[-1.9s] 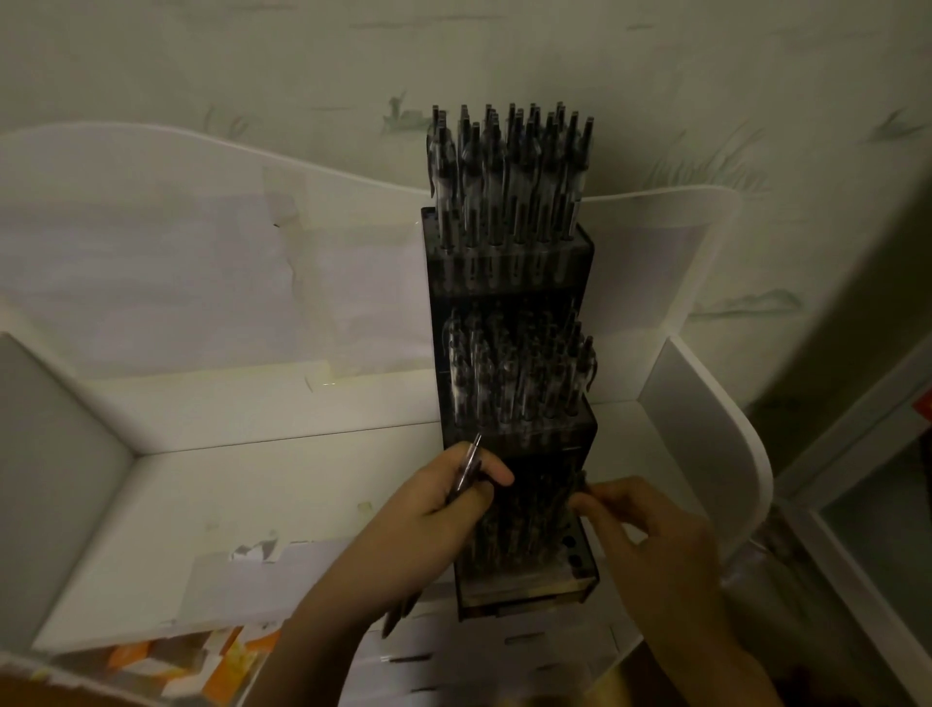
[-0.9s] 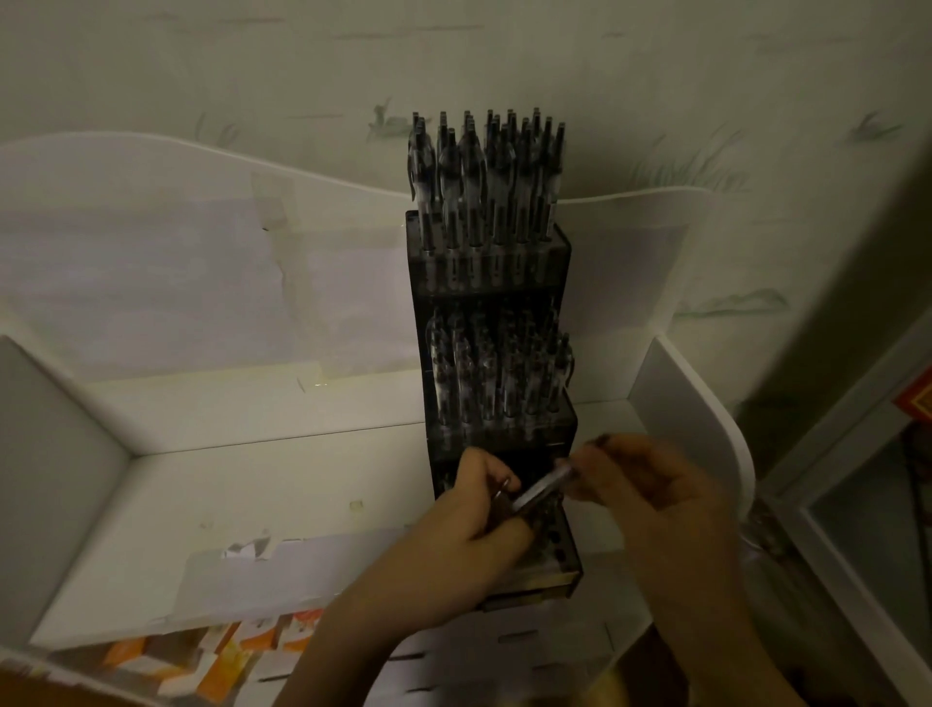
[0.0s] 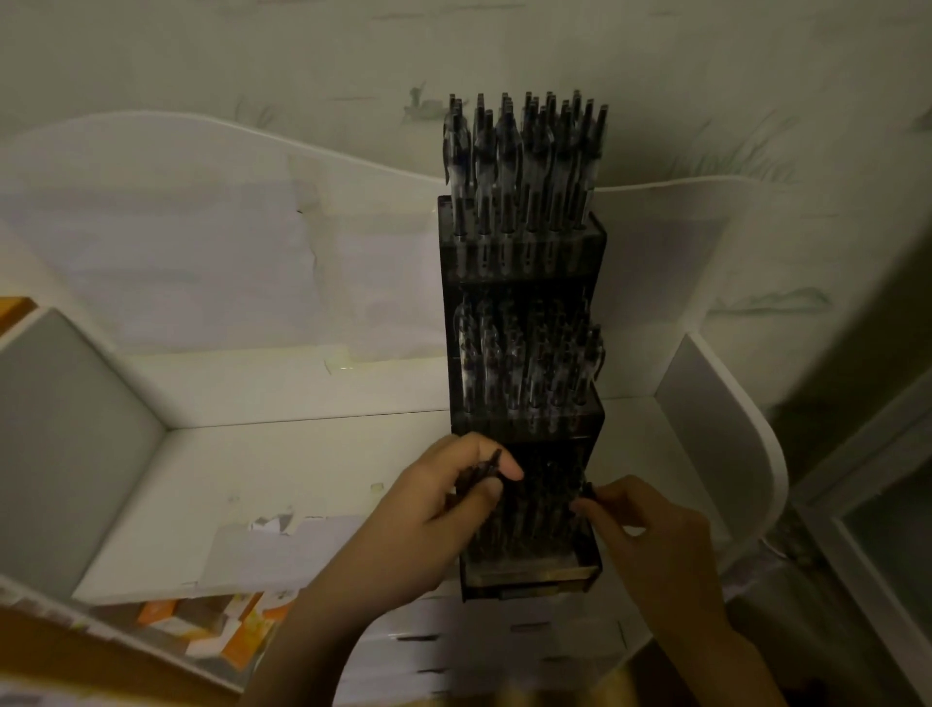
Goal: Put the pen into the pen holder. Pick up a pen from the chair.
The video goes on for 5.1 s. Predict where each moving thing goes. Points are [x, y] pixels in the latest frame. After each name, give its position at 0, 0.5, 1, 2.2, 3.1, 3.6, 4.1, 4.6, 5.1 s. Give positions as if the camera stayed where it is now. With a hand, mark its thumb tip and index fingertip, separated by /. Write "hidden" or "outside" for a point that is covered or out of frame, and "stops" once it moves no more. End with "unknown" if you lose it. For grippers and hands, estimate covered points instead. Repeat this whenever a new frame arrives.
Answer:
black and clear pen: [482, 475] [466, 500] [483, 513] hidden hidden hidden hidden hidden hidden
left hand: [496, 480]/[524, 475] [486, 504]/[476, 452] [406, 494]/[397, 435] [147, 674]/[97, 581] outside outside outside outside outside
right hand: [576, 507]/[589, 501] [477, 497]/[473, 488] [498, 491]/[492, 481] [165, 688]/[180, 565] outside outside outside outside outside

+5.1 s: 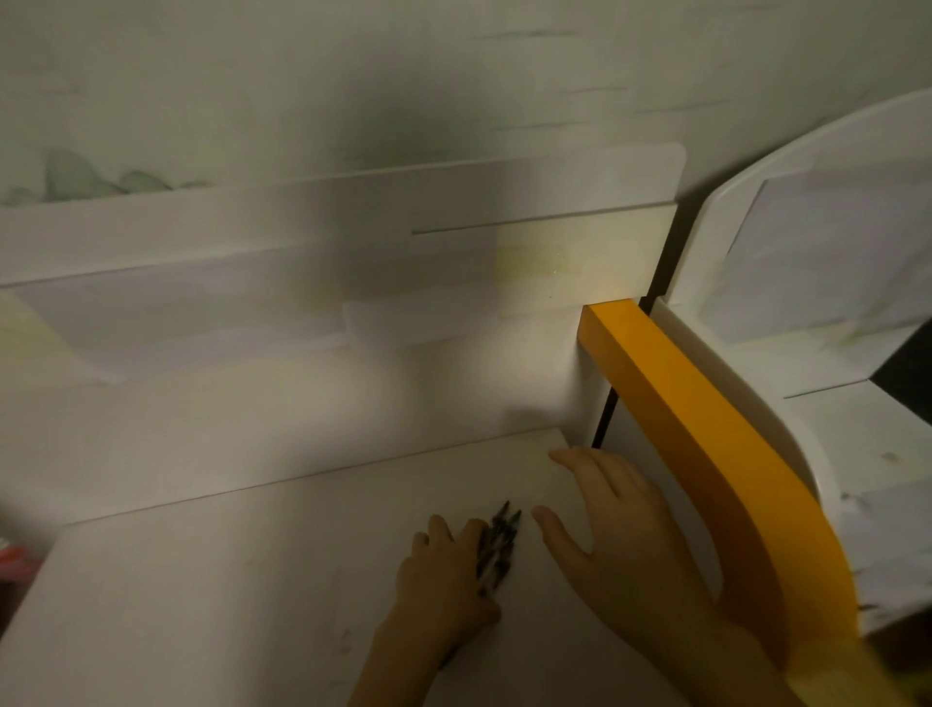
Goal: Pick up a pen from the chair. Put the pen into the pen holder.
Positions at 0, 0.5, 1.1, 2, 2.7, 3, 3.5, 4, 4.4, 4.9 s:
bunch of black and clear pens: [491, 558] [478, 545] [434, 559] outside outside outside outside outside outside outside
left hand: [498, 603]/[483, 526] [468, 567]/[464, 547] [458, 577]/[443, 555] outside outside outside outside outside outside outside
right hand: [540, 509]/[551, 457] [537, 526]/[551, 469] [511, 595]/[531, 510] outside outside outside outside outside outside outside

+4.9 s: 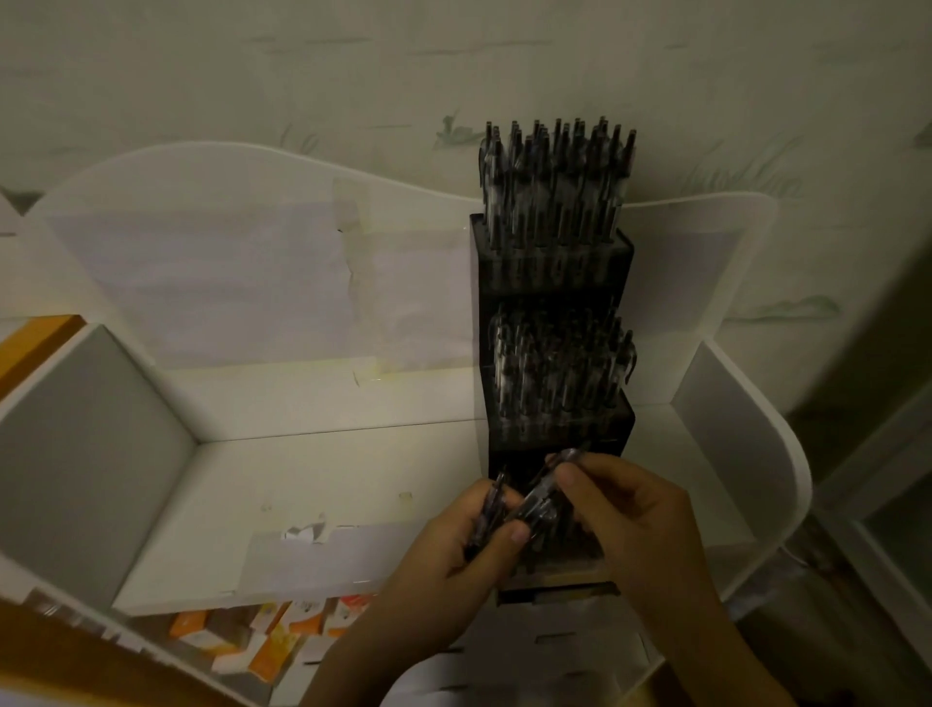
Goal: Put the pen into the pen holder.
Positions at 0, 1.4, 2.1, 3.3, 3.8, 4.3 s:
bunch of black and clear pens: [502, 518] [454, 484] [499, 501] hidden hidden hidden
black and clear pen: [540, 494] [555, 510] hidden hidden hidden hidden
black and clear pen: hidden [481, 472] [540, 507] hidden hidden hidden
black and clear pen: hidden hidden hidden [558, 493] [640, 493] [607, 519]
left hand: [523, 519]/[529, 523] [470, 478]/[479, 484] [522, 498]/[542, 508] [551, 506]/[580, 504] [556, 511]/[555, 444] [565, 494]/[550, 408]
right hand: [568, 474]/[557, 468] [546, 512]/[548, 493] [549, 487]/[550, 485] [580, 509]/[586, 473] [674, 468]/[664, 449] [602, 510]/[598, 496]

